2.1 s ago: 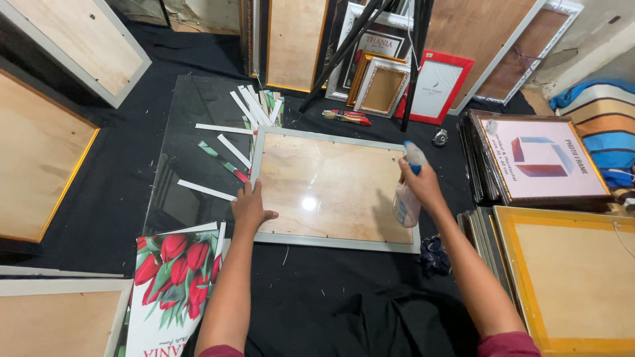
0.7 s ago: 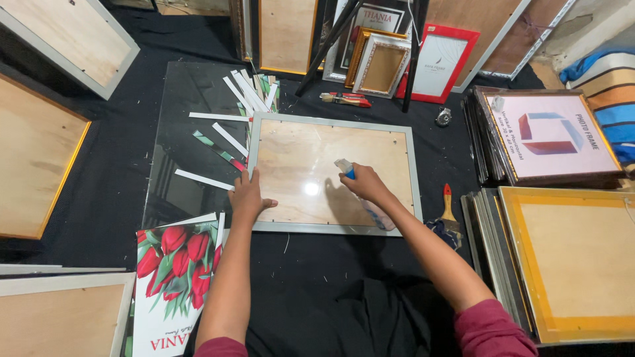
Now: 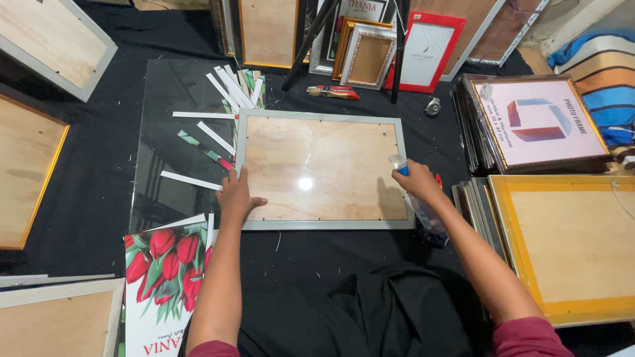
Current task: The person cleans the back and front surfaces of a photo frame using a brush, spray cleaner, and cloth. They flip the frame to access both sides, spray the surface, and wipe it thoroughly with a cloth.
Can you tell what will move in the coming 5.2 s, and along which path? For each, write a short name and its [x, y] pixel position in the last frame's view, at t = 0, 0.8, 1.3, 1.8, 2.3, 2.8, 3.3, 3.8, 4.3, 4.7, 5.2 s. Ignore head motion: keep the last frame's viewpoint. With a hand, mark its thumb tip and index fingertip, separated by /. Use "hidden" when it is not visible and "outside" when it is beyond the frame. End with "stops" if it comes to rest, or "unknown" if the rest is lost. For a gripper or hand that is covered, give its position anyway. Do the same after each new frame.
clear spray bottle with blue nozzle: [419, 201] [350, 204] [346, 182] [440, 153] [447, 146] stops
dark wiping cloth: [433, 234] [433, 234] [433, 234] [433, 234] [433, 234] [433, 226] [418, 209] [374, 170] [334, 170] [296, 208] [338, 181]
left hand: [266, 201]/[244, 168] [264, 202]/[243, 168] [265, 201]/[243, 168] [267, 200]/[246, 167] [269, 201]/[247, 167] [268, 202]/[248, 169] [253, 197]/[237, 168] stops
right hand: [390, 174]/[400, 173] [319, 184]/[329, 188] [322, 152]/[328, 172] [440, 132]/[449, 125] [452, 124]/[467, 119] [424, 220]/[433, 208] [415, 216]/[419, 200] [375, 179]/[380, 160] [331, 179]/[326, 166] [296, 223]/[287, 213] [339, 189]/[348, 168]

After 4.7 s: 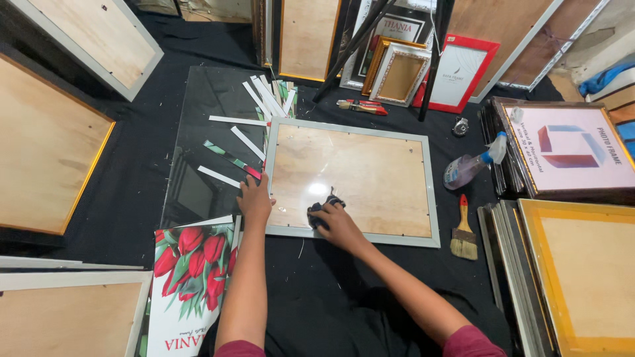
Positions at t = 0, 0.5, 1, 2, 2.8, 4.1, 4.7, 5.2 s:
dark wiping cloth: [323, 211] [366, 188] [395, 175] [320, 201] [428, 221] [422, 206] [424, 191] [382, 214]
right hand: [319, 227]/[310, 216] [363, 197]/[373, 177] [395, 184]/[399, 172] [333, 217]/[315, 211] [427, 228]/[423, 213] [424, 216]/[416, 202] [426, 197]/[422, 186] [382, 225]/[372, 210]

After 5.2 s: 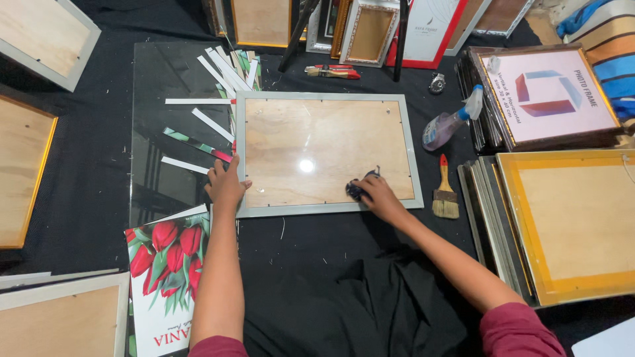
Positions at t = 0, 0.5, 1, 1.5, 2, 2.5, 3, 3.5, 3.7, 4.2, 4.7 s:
dark wiping cloth: [359, 187] [334, 196] [385, 153] [402, 133] [360, 157] [315, 198] [337, 160] [395, 129] [400, 123] [332, 138] [286, 197]
right hand: [363, 198]/[352, 184] [337, 212]/[322, 201] [390, 160]/[384, 145] [404, 135]/[406, 127] [362, 168]/[355, 153] [319, 216]/[302, 205] [345, 170]/[333, 154] [398, 133]/[400, 122] [403, 129]/[407, 121] [336, 146]/[331, 132] [292, 213]/[275, 203]

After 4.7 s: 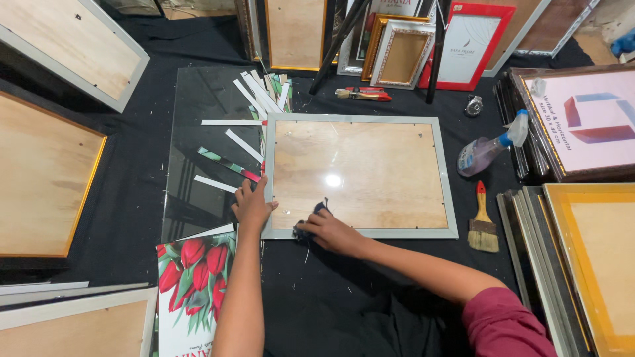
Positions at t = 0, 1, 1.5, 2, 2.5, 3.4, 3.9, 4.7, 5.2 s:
dark wiping cloth: [311, 222] [418, 138] [433, 122] [383, 121] [350, 125] [335, 205] [333, 127] [315, 201] [307, 172]
right hand: [316, 239]/[299, 228] [425, 143]/[426, 132] [438, 121]/[440, 114] [387, 125]/[383, 114] [355, 131]/[345, 120] [346, 215]/[328, 205] [339, 131]/[331, 122] [322, 215]/[303, 205] [317, 180]/[304, 167]

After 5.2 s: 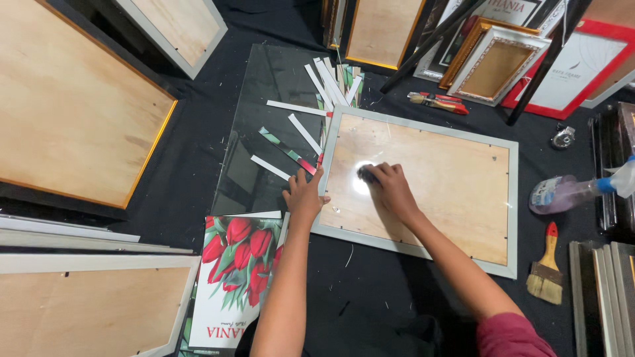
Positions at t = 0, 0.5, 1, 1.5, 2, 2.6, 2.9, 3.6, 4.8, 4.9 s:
dark wiping cloth: [367, 175] [379, 114] [346, 181] [332, 225] [330, 159] [320, 185] [323, 131] [336, 109] [387, 232] [409, 237]
left hand: [329, 197]/[321, 170] [327, 194]/[321, 168] [317, 194]/[320, 169] [317, 193]/[302, 165] [303, 187]/[301, 167] [306, 187]/[300, 166] [318, 193]/[300, 166] [319, 194]/[300, 166] [325, 190]/[299, 167] [327, 189]/[301, 166]
right hand: [376, 184]/[366, 169] [384, 119]/[381, 109] [353, 192]/[342, 178] [333, 245]/[315, 233] [342, 167]/[330, 153] [327, 197]/[313, 190] [333, 138]/[324, 130] [343, 115]/[337, 106] [392, 249]/[382, 254] [412, 254]/[402, 260]

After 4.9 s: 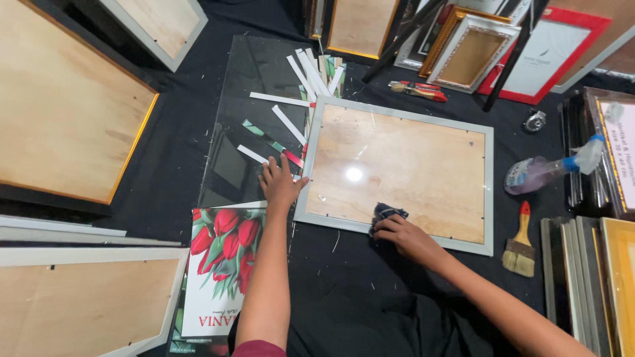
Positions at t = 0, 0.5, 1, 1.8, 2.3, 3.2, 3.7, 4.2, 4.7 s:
grey-bordered photo frame: [398, 174] [398, 174] [398, 174] [398, 180] [405, 162] [435, 128] [434, 142] [456, 140] [443, 129]
dark wiping cloth: [386, 218] [473, 236] [533, 254] [549, 269] [549, 269] [549, 269] [549, 269] [544, 263] [539, 256]
left hand: [309, 177]/[282, 156] [309, 180]/[283, 159] [307, 183]/[286, 163] [309, 168]/[298, 164] [316, 142]/[302, 142] [319, 120]/[305, 110] [345, 140]/[286, 116] [361, 122]/[295, 92] [357, 122]/[307, 97]
right hand: [391, 235]/[382, 242] [472, 252]/[457, 250] [529, 249]/[530, 243] [490, 197]/[495, 204] [503, 185]/[505, 188] [532, 158]/[552, 146] [527, 166]/[534, 158] [532, 186]/[535, 176] [530, 263]/[552, 243]

